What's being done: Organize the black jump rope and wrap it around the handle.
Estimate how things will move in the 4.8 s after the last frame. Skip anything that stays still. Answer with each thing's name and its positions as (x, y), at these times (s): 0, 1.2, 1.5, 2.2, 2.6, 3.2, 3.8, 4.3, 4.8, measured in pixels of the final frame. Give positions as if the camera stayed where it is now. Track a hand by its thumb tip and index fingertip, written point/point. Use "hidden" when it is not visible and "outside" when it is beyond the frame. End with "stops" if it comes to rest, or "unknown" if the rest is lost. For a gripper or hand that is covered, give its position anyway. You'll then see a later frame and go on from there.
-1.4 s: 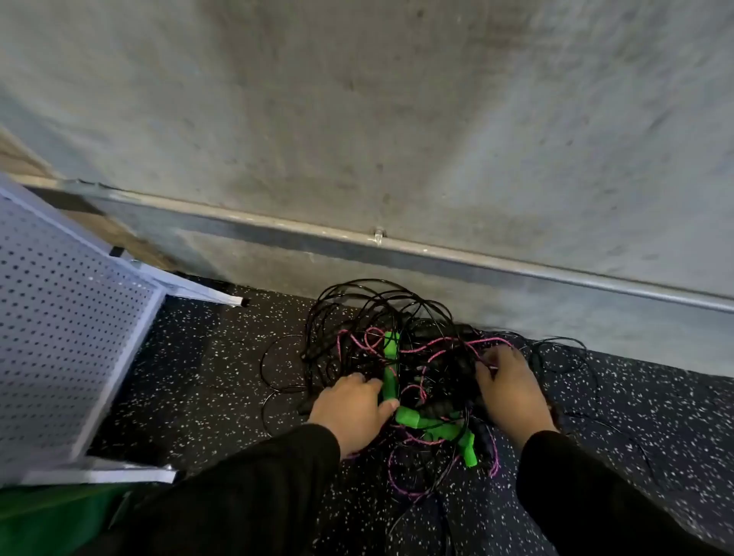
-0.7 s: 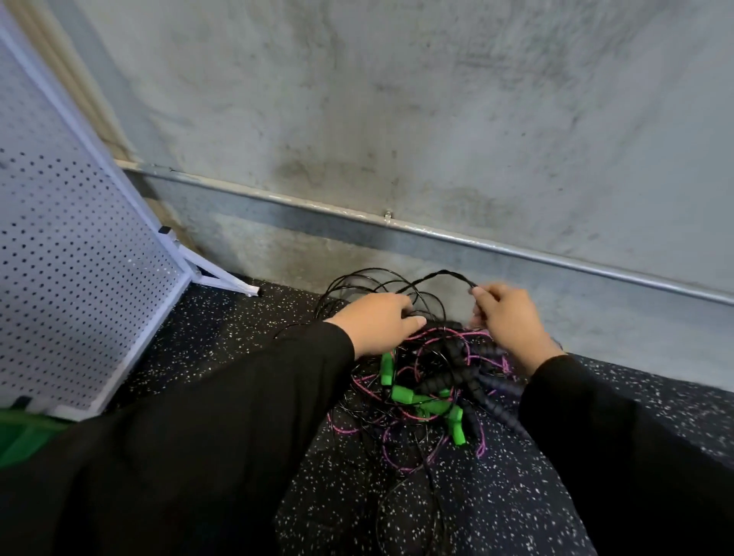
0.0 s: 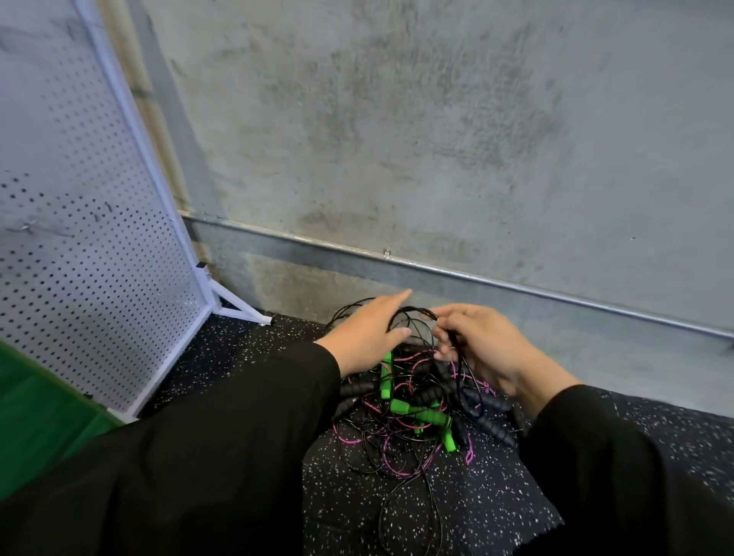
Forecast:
black jump rope with foam handles: (413, 321) (423, 317) (413, 315) (417, 310) (405, 313) (414, 310) (401, 316) (396, 315) (406, 322)
left hand: (410, 330)/(410, 292) (429, 295)/(439, 304) (419, 275)/(429, 280) (420, 305)/(423, 314) (406, 263)/(421, 267) (417, 308)/(420, 318) (399, 254)/(415, 252) (408, 279)/(415, 290) (400, 246)/(416, 249)
right hand: (438, 324)/(421, 319) (463, 251)/(452, 261) (448, 288)/(432, 279) (453, 256)/(442, 260) (409, 313)/(401, 309) (446, 256)/(436, 266) (409, 285)/(407, 298) (440, 266)/(430, 262) (412, 291)/(408, 308)

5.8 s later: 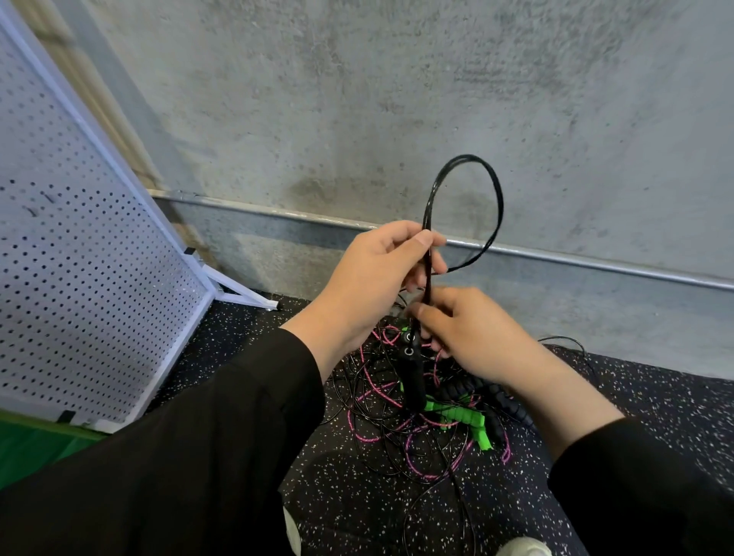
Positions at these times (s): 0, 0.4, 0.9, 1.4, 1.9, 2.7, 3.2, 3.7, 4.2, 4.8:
black jump rope with foam handles: (415, 332) (414, 316) (437, 318) (416, 325) (414, 315) (498, 282) (519, 248) (476, 255) (452, 265) (472, 280)
left hand: (423, 236)/(443, 247) (445, 280)/(439, 241) (448, 287)/(452, 277) (411, 254)/(421, 258) (397, 206)/(417, 226) (408, 184)/(439, 224) (446, 237)/(467, 271) (454, 222)/(459, 267) (441, 237)/(424, 270) (433, 233)/(418, 265)
right hand: (411, 304)/(412, 319) (458, 246)/(442, 264) (501, 212)/(478, 220) (415, 324)/(424, 357) (448, 274)/(365, 320) (528, 245)/(442, 270) (552, 215)/(489, 242) (464, 275)/(461, 234) (443, 301)/(455, 227) (492, 254)/(437, 291)

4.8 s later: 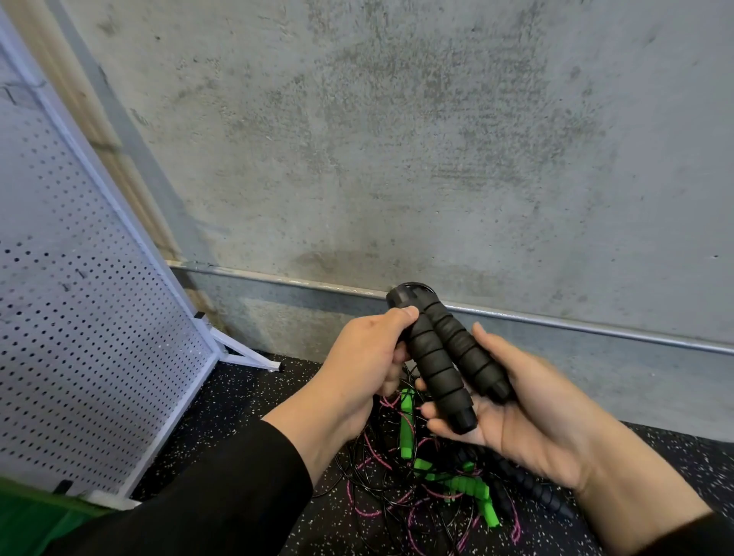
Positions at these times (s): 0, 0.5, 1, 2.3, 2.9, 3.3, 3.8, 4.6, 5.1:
black jump rope with foam handles: (447, 353) (443, 331) (436, 328) (430, 330) (448, 342) (458, 330) (442, 347) (470, 352) (472, 336)
left hand: (413, 310)/(399, 339) (419, 298)/(422, 334) (411, 289)/(422, 340) (402, 305)/(414, 332) (428, 319)/(437, 354) (422, 318)/(436, 364) (426, 325)/(419, 356) (438, 324)/(432, 352) (421, 338)/(427, 367)
right hand: (462, 331)/(416, 363) (455, 326)/(430, 309) (433, 355)/(447, 285) (425, 363)/(435, 295) (446, 325)/(432, 337) (445, 338)/(452, 319) (425, 373)/(436, 313) (457, 333)/(459, 351) (453, 351)/(491, 350)

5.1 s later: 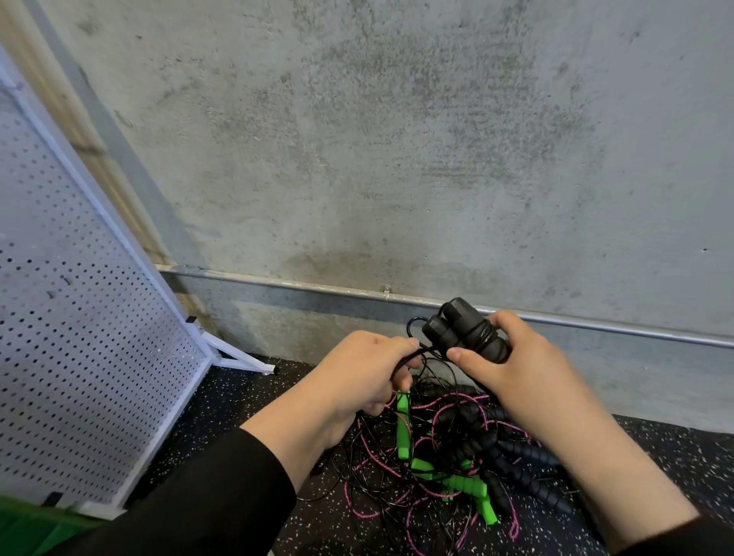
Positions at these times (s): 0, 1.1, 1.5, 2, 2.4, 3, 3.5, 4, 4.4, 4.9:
black jump rope with foam handles: (466, 335) (432, 352) (436, 350) (446, 321) (447, 316) (417, 331) (428, 323) (450, 307) (431, 327) (425, 329)
left hand: (414, 339)/(421, 367) (435, 329)/(427, 370) (412, 308)/(408, 339) (405, 285)/(422, 329) (417, 293)/(431, 348) (412, 303)/(408, 341) (418, 299)/(412, 337) (399, 287)/(421, 343) (389, 286)/(410, 346) (398, 300)/(397, 322)
right hand: (446, 350)/(485, 349) (422, 371)/(436, 301) (445, 332)/(441, 315) (471, 317)/(433, 324) (459, 328)/(447, 299) (416, 353)/(430, 299) (455, 324)/(419, 332) (468, 326)/(463, 298) (443, 363)/(435, 318) (446, 327)/(447, 313)

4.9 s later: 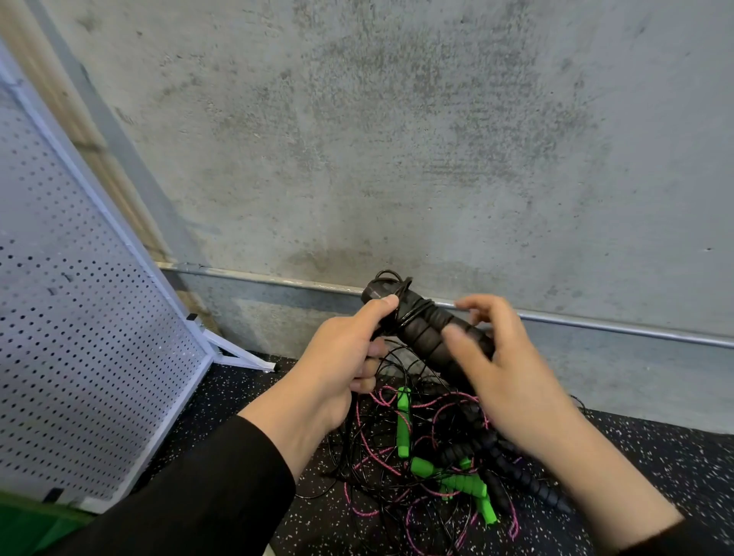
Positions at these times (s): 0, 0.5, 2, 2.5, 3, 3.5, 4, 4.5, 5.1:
black jump rope with foam handles: (424, 328) (435, 315) (430, 321) (439, 303) (411, 327) (431, 319) (448, 298) (432, 323) (438, 319)
left hand: (398, 298)/(397, 321) (401, 289)/(404, 321) (400, 285)/(401, 327) (405, 287)/(433, 348) (402, 300)/(402, 343) (416, 299)/(416, 339) (388, 282)/(411, 341) (411, 296)/(409, 335) (415, 297)/(411, 320)
right hand: (446, 326)/(447, 312) (464, 313)/(430, 317) (458, 313)/(405, 338) (454, 322)/(448, 293) (411, 367)/(417, 317) (464, 311)/(419, 333) (476, 312)/(468, 295) (430, 373)/(438, 312) (480, 308)/(439, 330)

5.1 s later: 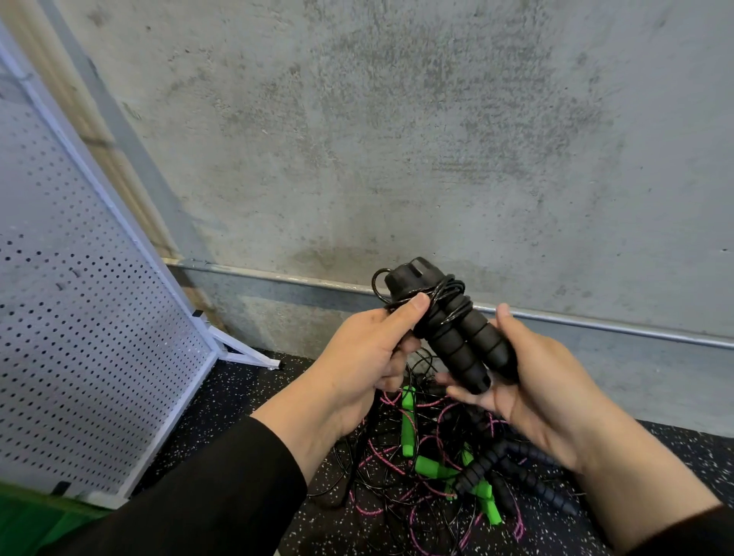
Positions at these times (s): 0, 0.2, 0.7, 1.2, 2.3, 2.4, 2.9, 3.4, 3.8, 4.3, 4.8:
black jump rope with foam handles: (447, 319) (447, 323) (451, 301) (441, 325) (456, 293) (454, 296) (439, 327) (439, 325) (428, 322) (436, 320) (450, 304)
left hand: (425, 296)/(420, 319) (420, 293)/(414, 326) (425, 287)/(435, 344) (425, 298)/(441, 353) (421, 290)/(443, 350) (423, 290)/(444, 353) (415, 297)/(433, 348) (415, 304)/(414, 353) (404, 296)/(409, 340) (419, 298)/(417, 326) (409, 285)/(421, 327)
right hand: (491, 307)/(448, 330) (477, 314)/(430, 346) (484, 305)/(477, 310) (434, 358)/(458, 308) (492, 305)/(472, 301) (480, 308)/(468, 297) (450, 357)/(450, 328) (449, 365)/(442, 340) (436, 368)/(428, 343) (464, 317)/(422, 337) (479, 310)/(446, 317)

